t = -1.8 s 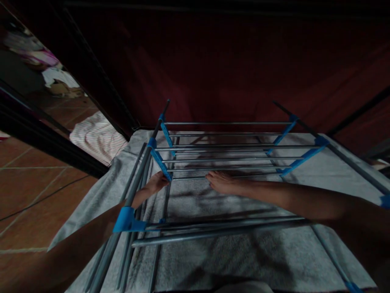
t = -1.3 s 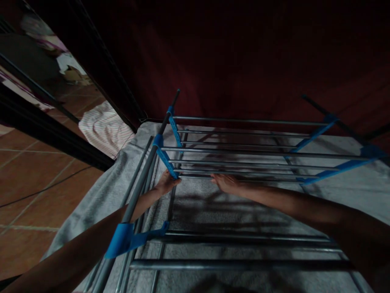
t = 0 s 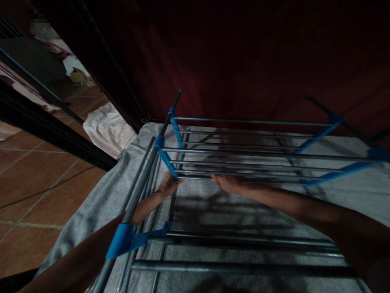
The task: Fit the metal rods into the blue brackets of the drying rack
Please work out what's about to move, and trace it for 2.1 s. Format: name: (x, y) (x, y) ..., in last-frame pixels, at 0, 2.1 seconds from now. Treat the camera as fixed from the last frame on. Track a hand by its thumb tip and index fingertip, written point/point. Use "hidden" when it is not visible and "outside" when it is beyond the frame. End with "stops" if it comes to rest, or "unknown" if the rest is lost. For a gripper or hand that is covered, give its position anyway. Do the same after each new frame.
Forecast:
left hand: (184, 179)/(182, 176) (231, 199)/(243, 200)
right hand: (213, 181)/(214, 183) (306, 192)/(307, 191)

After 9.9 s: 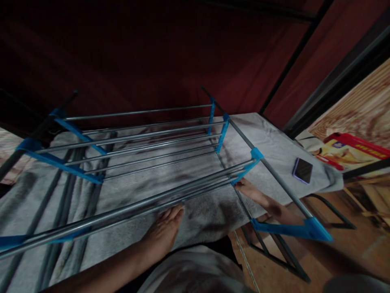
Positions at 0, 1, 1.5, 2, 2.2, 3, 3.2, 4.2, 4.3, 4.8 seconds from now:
left hand: (173, 229)/(184, 212) (185, 203)/(191, 198) (184, 203)/(190, 198) (182, 204)/(190, 198) (182, 204)/(189, 198) (183, 204)/(188, 199) (183, 203)/(188, 199) (183, 208)/(189, 201) (179, 215)/(185, 203) (69, 259)/(63, 256)
right hand: (229, 182)/(227, 179) (233, 189)/(230, 185) (228, 188)/(228, 182) (225, 189)/(225, 182) (225, 189)/(225, 181) (225, 188)/(223, 181) (225, 188)/(223, 183) (227, 192)/(228, 192) stops

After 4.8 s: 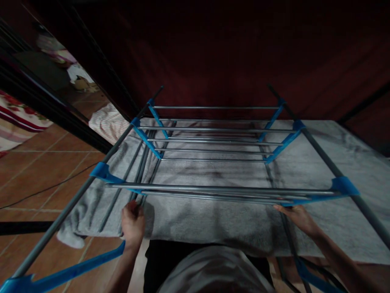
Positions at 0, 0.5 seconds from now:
left hand: (141, 207)/(137, 203) (149, 197)/(145, 196)

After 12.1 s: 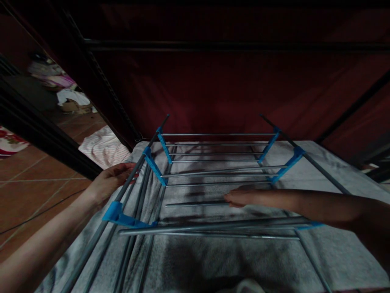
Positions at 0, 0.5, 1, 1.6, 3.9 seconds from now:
left hand: (140, 173)/(138, 167) (152, 151)/(151, 154) (153, 149)/(154, 153) (152, 149)/(154, 151) unknown
right hand: (232, 206)/(233, 208) (209, 179)/(207, 178) (209, 169)/(209, 169) (206, 171)/(209, 171) (206, 170)/(210, 173)

